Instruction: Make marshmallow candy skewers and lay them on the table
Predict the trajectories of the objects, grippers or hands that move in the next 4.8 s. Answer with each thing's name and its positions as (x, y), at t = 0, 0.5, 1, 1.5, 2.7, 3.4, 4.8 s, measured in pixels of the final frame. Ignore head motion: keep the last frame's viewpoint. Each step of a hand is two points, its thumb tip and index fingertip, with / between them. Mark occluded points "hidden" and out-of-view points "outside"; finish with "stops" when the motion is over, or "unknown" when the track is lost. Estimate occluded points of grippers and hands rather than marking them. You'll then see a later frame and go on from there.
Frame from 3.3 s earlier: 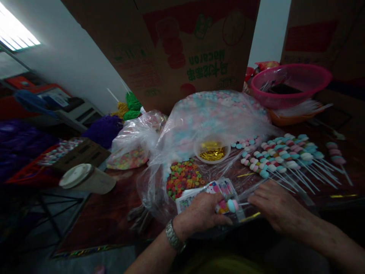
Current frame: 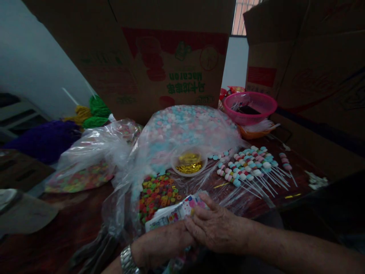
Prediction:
marshmallow skewer with blue and yellow candies: (181, 260) (165, 245) (151, 231) (150, 246) (167, 257) hidden hidden
printed clear candy wrapper: (182, 259) (184, 226) (151, 229) (151, 244) (167, 254) (173, 226) hidden
gold twist tie: hidden hidden hidden (183, 177) (172, 221) hidden hidden
right hand: (198, 235)/(189, 230) (189, 214)/(193, 228) (185, 168)/(187, 165) (183, 178)/(184, 183) (170, 228)/(176, 237) (176, 218)/(180, 231) unknown

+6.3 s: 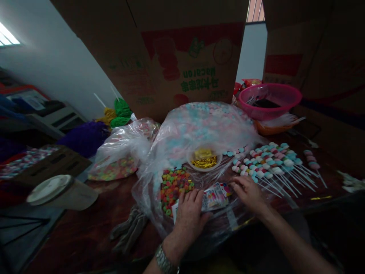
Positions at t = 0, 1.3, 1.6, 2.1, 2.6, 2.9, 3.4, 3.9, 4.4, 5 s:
marshmallow skewer with pink and green candies: hidden hidden hidden hidden hidden hidden (270, 165) (259, 179) (237, 206) (221, 215)
printed clear candy wrapper: (216, 196) (213, 198) (211, 199) (228, 209) (230, 198) (238, 198) (225, 186) (221, 193) (222, 211) (217, 217)
left hand: (206, 213)/(204, 192) (208, 213)/(206, 188) (209, 213)/(206, 189) (229, 213)/(231, 209) (222, 207)/(218, 212) (223, 205)/(225, 211) (212, 200)/(215, 205) (210, 201)/(214, 203) (222, 218)/(219, 203) (231, 246)/(225, 217)
right hand: (230, 183)/(228, 181) (224, 181)/(220, 181) (219, 183)/(218, 185) (238, 208)/(233, 212) (227, 199)/(234, 210) (230, 199)/(232, 203) (271, 167)/(269, 176) (287, 194)/(276, 188) (273, 200)/(257, 201) (248, 206)/(237, 210)

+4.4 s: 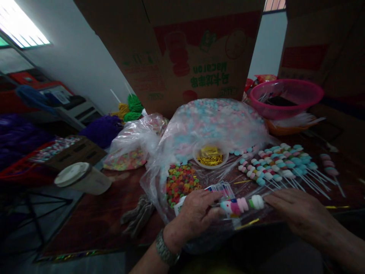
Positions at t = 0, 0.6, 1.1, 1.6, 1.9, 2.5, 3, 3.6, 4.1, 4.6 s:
marshmallow skewer with pink and green candies: (242, 205) (225, 212) (223, 215) (226, 213) (223, 217) (223, 214) (217, 215) (215, 220) (211, 219) (207, 217)
printed clear candy wrapper: (226, 208) (222, 213) (221, 216) (222, 216) (223, 217) (225, 214) (219, 215) (218, 220) (214, 216) (209, 212)
left hand: (226, 215)/(224, 200) (234, 243)/(229, 214) (236, 252)/(234, 211) (218, 254)/(213, 236) (226, 248)/(221, 230) (234, 242)/(232, 223) (217, 235)/(212, 218) (227, 236)/(220, 222) (215, 218)/(218, 224) (215, 209)/(217, 214)
right hand: (282, 203)/(264, 202) (254, 206)/(243, 209) (245, 208)/(238, 212) (261, 211)/(247, 209) (254, 210)/(245, 210) (262, 208)/(253, 211) (246, 205)/(243, 212) (233, 216)/(232, 227) (225, 206)/(227, 215) (217, 210)/(218, 218)

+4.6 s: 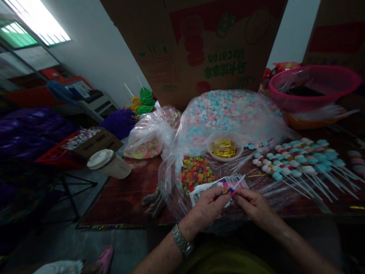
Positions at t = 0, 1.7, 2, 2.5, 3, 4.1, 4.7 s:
marshmallow skewer with pink and green candies: (222, 204) (195, 204) (199, 203) (197, 206) (195, 212) (214, 215) (212, 229)
printed clear candy wrapper: (225, 200) (195, 202) (200, 201) (197, 204) (196, 209) (214, 213) (213, 227)
gold twist tie: hidden hidden hidden (226, 143) hidden (220, 192) (222, 207)
left hand: (231, 197)/(233, 202) (201, 190)/(204, 195) (204, 190)/(207, 197) (205, 190)/(207, 194) (198, 188)/(202, 191) (221, 195)/(224, 201) (223, 208)/(223, 210)
right hand: (233, 198)/(233, 206) (220, 154)/(220, 151) (222, 154)/(222, 151) (224, 149)/(225, 147) unknown

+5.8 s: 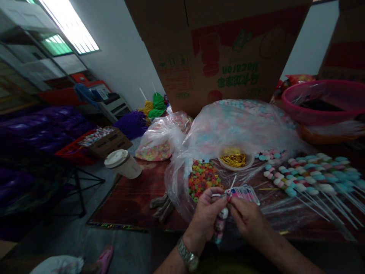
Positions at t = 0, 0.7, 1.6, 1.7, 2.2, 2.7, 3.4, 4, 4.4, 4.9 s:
marshmallow skewer with pink and green candies: (220, 224) (219, 181) hidden hidden hidden hidden hidden hidden hidden hidden
printed clear candy wrapper: (221, 221) (219, 181) hidden hidden hidden hidden hidden hidden hidden hidden
marshmallow skewer with blue and white candies: hidden hidden hidden hidden hidden hidden hidden (354, 173) outside (264, 186)
printed clear candy wrapper: hidden hidden (240, 197) (240, 197) (240, 197) (245, 204) (243, 188) (241, 190) (240, 191) (239, 192)
left hand: (227, 197)/(221, 191) (227, 201)/(232, 205) (232, 209)/(229, 190) (232, 209)/(229, 190) (236, 217)/(224, 192) (254, 206)/(252, 211) unknown
right hand: (231, 204)/(229, 212) (228, 203)/(232, 214) (284, 211)/(282, 205) (269, 206)/(268, 198) (253, 187)/(249, 180) (264, 208)/(265, 211) (269, 188)/(275, 196) outside outside (285, 205)/(284, 212)

